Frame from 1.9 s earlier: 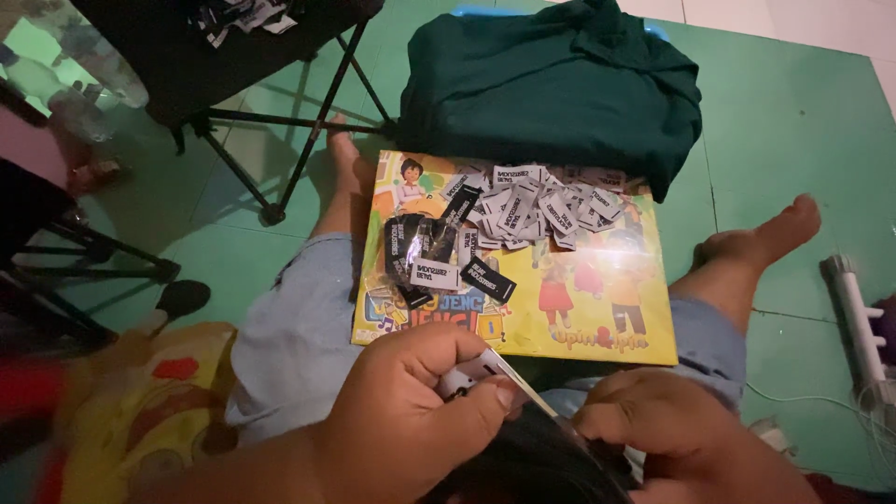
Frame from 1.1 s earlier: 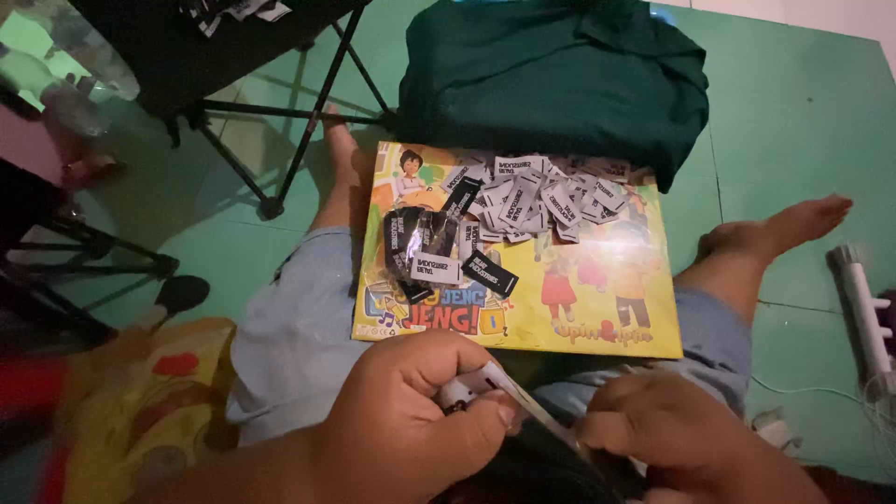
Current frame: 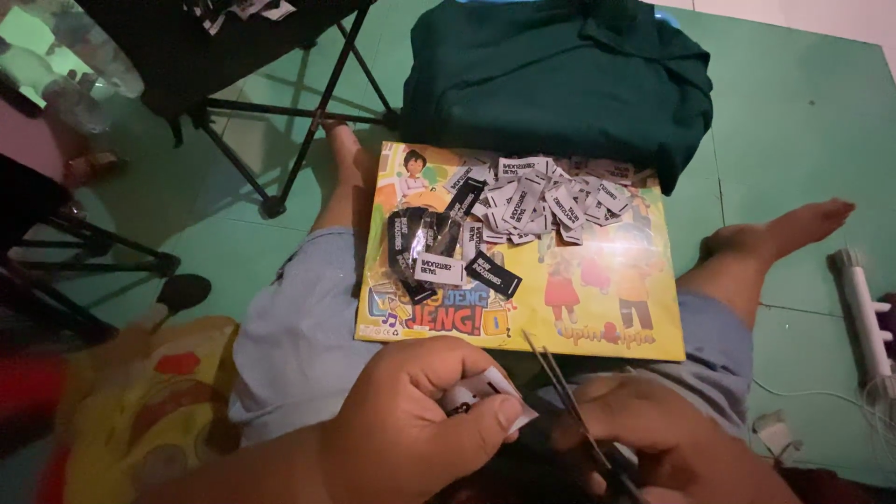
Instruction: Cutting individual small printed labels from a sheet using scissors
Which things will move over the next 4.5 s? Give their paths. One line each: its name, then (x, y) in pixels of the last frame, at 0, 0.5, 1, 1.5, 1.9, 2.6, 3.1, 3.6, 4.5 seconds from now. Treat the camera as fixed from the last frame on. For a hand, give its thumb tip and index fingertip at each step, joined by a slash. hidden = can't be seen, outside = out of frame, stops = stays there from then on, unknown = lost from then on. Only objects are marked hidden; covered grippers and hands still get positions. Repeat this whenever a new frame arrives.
black-handled scissors: (584, 427) (564, 434) (563, 437) (558, 438) (556, 439) (555, 437) (565, 441) (572, 440) (564, 445)
small white printed label: (484, 395) (482, 385) (480, 384) (473, 384) (472, 388) (471, 393) (478, 396) (469, 383) (477, 398)
left hand: (518, 409)/(509, 413) (510, 393)/(496, 407) (515, 393)/(500, 411) (509, 399)/(489, 415) (506, 401)/(504, 406) (507, 405)/(502, 405) (513, 405)/(506, 411) (508, 394)/(500, 405) (515, 416)/(511, 426)
right hand: (618, 492)/(573, 479) (587, 494)/(548, 465) (583, 491)/(562, 476) (575, 497)/(547, 462) (575, 493)/(545, 462) (578, 497)/(533, 456) (585, 495)/(548, 468) (586, 500)/(539, 452) (578, 486)/(547, 448)

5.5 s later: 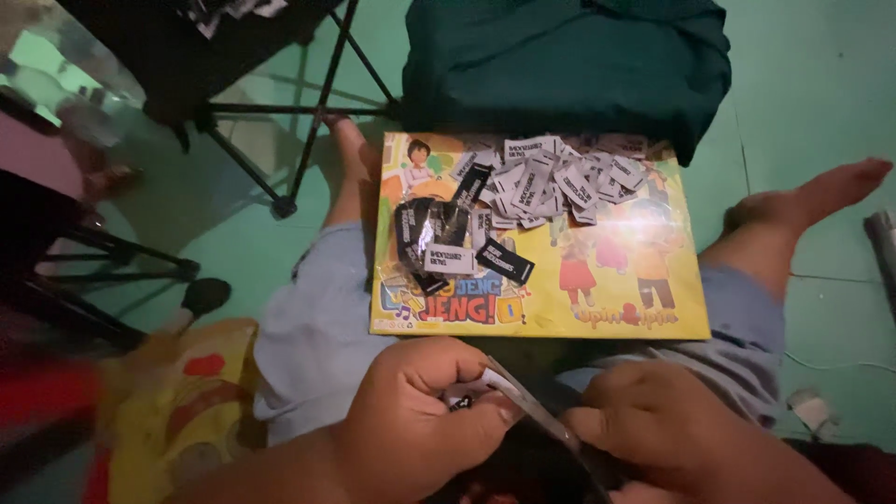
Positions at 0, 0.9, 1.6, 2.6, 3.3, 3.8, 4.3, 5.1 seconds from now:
black-handled scissors: (570, 440) (565, 402) (525, 323) (591, 340) (642, 322) (642, 326) (661, 318) (599, 265)
small white printed label: (473, 392) (477, 361) (487, 340) (496, 350) (523, 358) (523, 363) (533, 366) (574, 168)
left hand: (519, 403)/(512, 411) (488, 346)/(492, 355) (497, 333)/(506, 337) (462, 330)/(479, 318) (471, 359)/(489, 339) (485, 355)/(522, 339) (504, 383)/(534, 348) (435, 335)/(445, 322)
right hand: (609, 490)/(556, 430) (551, 476)/(519, 406) outside (540, 376)/(557, 348) (579, 359)/(601, 335) (575, 348)/(592, 349) (590, 343)/(622, 320) (598, 282)/(594, 265)

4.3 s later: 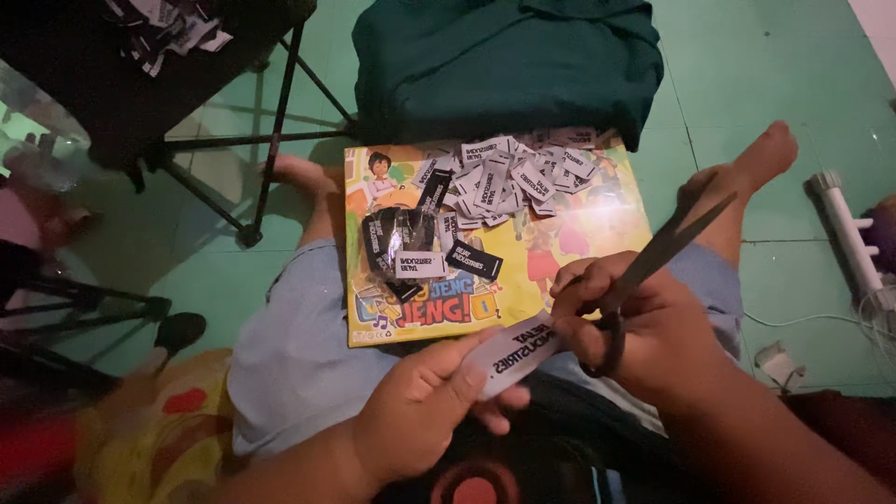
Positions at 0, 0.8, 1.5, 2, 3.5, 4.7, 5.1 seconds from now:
black-handled scissors: (617, 291) (567, 253) (562, 277) (527, 298) (539, 272) (552, 294) (586, 298)
small white printed label: (512, 354) (533, 165) stops
small white printed label: (420, 263) (420, 263) (426, 267) (432, 279) (428, 293) (436, 320) (523, 366)
left hand: (482, 371)/(508, 335) (418, 339)/(426, 325) (424, 310)/(431, 277) (418, 303)/(421, 289) (420, 309)/(416, 283) (433, 313)/(427, 292) (495, 368)/(508, 343)
right hand: (557, 323)/(583, 297) (567, 269)/(563, 253) (563, 292)/(568, 271) (540, 318)/(539, 294) (531, 290)/(526, 288) (567, 325)/(526, 322) (566, 369)/(536, 311)

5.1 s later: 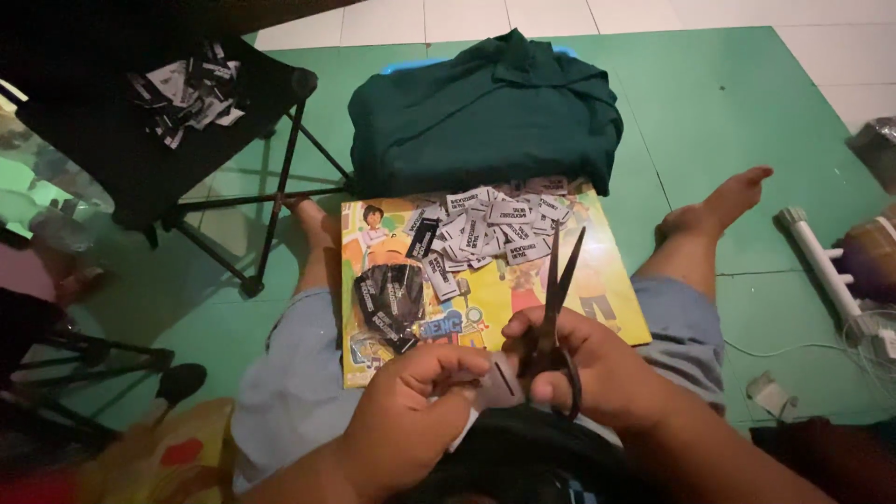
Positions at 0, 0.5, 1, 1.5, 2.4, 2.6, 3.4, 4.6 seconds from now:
black-handled scissors: (550, 325) (546, 331) (569, 306) (531, 342) (533, 348) (546, 328) (638, 372) (586, 383)
small white printed label: (493, 384) (481, 390) (494, 372) (472, 405) (486, 408) (476, 385) (499, 408) (478, 428)
left hand: (474, 392)/(484, 368) (498, 398)/(482, 348) (461, 384)/(433, 321) (463, 392)/(430, 329) (479, 401)/(474, 409) (482, 403)/(485, 378) (520, 432)/(523, 413) (506, 433)/(499, 451)
right hand: (534, 388)/(510, 339) (511, 381)/(515, 354) (526, 344)/(535, 318) (494, 407)/(503, 364) (489, 394)/(504, 366) (497, 370)/(517, 346) (555, 415)/(586, 378) (522, 435)/(541, 405)

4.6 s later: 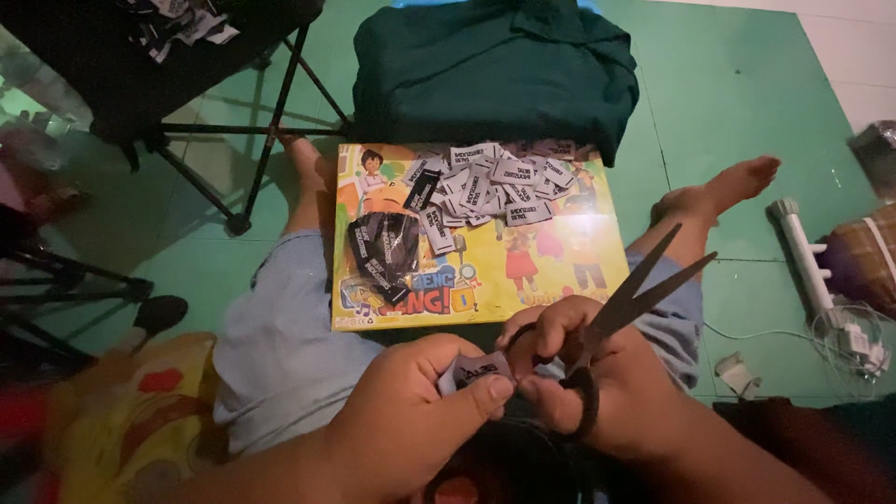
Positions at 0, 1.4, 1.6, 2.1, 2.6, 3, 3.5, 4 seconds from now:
black-handled scissors: (595, 333) (520, 410) stops
small white printed label: (477, 371) (426, 357) (426, 356) (429, 357) (433, 364) stops
left hand: (503, 379)/(493, 396) (457, 366)/(455, 365) (460, 366)/(448, 375) (463, 367)/(452, 374) (467, 375)/(458, 378) (475, 380)/(461, 389) (472, 374)/(463, 381) (471, 374)/(463, 380)
right hand: (525, 379)/(545, 353) (517, 463)/(497, 427) (515, 467)/(502, 427) (515, 468)/(507, 427) (522, 471)/(513, 437) (527, 470)/(522, 438) (523, 469)/(520, 432) (521, 473)/(511, 428)

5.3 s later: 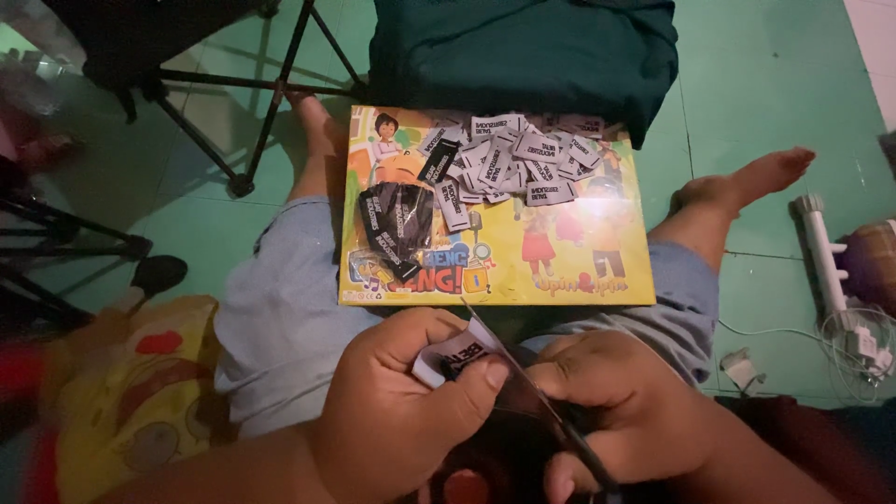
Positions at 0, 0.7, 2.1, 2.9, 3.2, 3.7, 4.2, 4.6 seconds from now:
black-handled scissors: (556, 416) (547, 410) (544, 399) stops
left hand: (495, 368)/(480, 364) (477, 360)/(483, 356) (467, 356)/(466, 339) (467, 353)/(464, 337) (467, 353)/(465, 337) (468, 356)/(464, 335) (479, 361)/(481, 349) (477, 360)/(479, 351)
right hand: (552, 493)/(531, 430) (548, 488)/(528, 432) (536, 474)/(531, 423) (532, 465)/(517, 418) (525, 463)/(518, 418) (535, 477)/(513, 420) (532, 476)/(516, 412) (525, 472)/(525, 418)

